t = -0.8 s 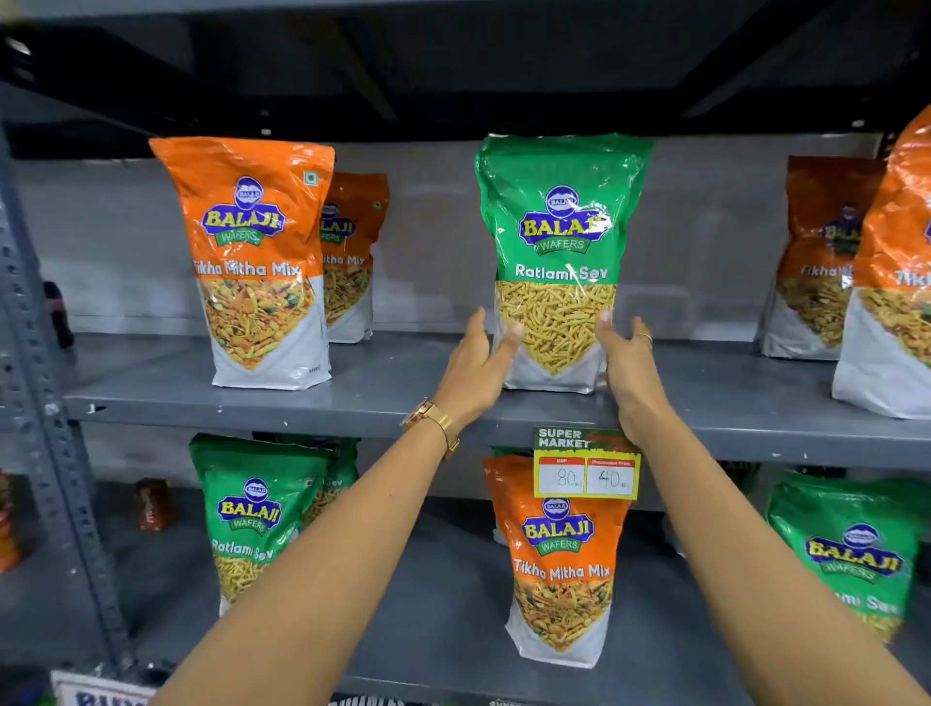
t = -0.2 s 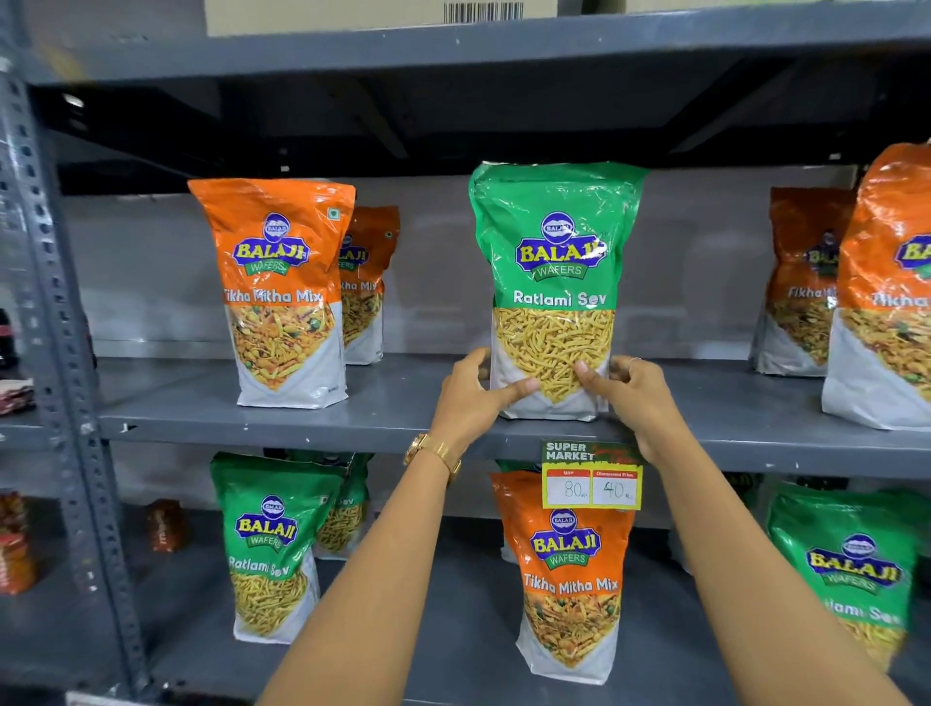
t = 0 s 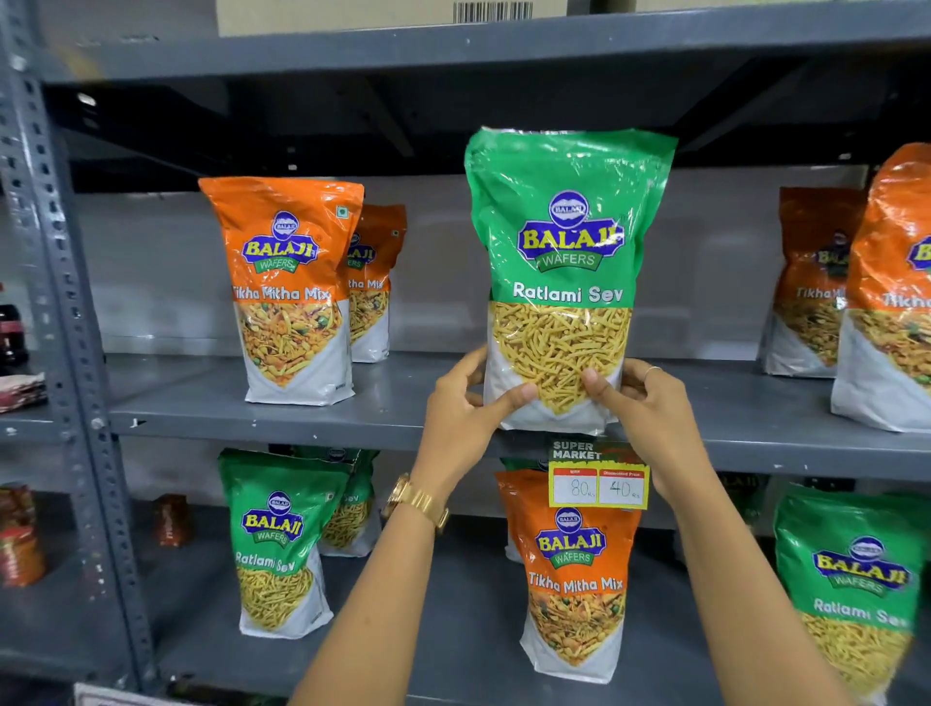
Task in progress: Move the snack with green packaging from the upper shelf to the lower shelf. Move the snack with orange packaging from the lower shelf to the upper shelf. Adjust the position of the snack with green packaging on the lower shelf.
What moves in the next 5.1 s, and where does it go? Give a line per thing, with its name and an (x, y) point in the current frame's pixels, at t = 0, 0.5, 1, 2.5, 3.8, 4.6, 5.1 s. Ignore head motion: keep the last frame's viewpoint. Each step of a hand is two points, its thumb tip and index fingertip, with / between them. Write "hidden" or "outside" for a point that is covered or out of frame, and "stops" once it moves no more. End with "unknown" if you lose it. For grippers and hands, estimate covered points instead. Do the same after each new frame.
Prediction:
green Balaji Ratlami Sev bag: (563, 282) (458, 462) (409, 559) (463, 550) stops
orange Balaji Tikha Mitha Mix bag: (572, 575) (572, 575) (572, 575) (580, 583) (621, 262) (576, 288) (571, 316)
left hand: (539, 390)/(511, 347) (449, 575)/(416, 498) (409, 667)/(390, 615) (564, 672)/(543, 626) (594, 351)/(572, 324) (561, 357)/(541, 338) (504, 489)/(488, 451)
right hand: (583, 370)/(583, 369) (499, 565)/(518, 515) (442, 657)/(466, 616) (603, 674)/(618, 639) (653, 360)/(655, 339) (605, 360)/(612, 346) (558, 481)/(552, 467)

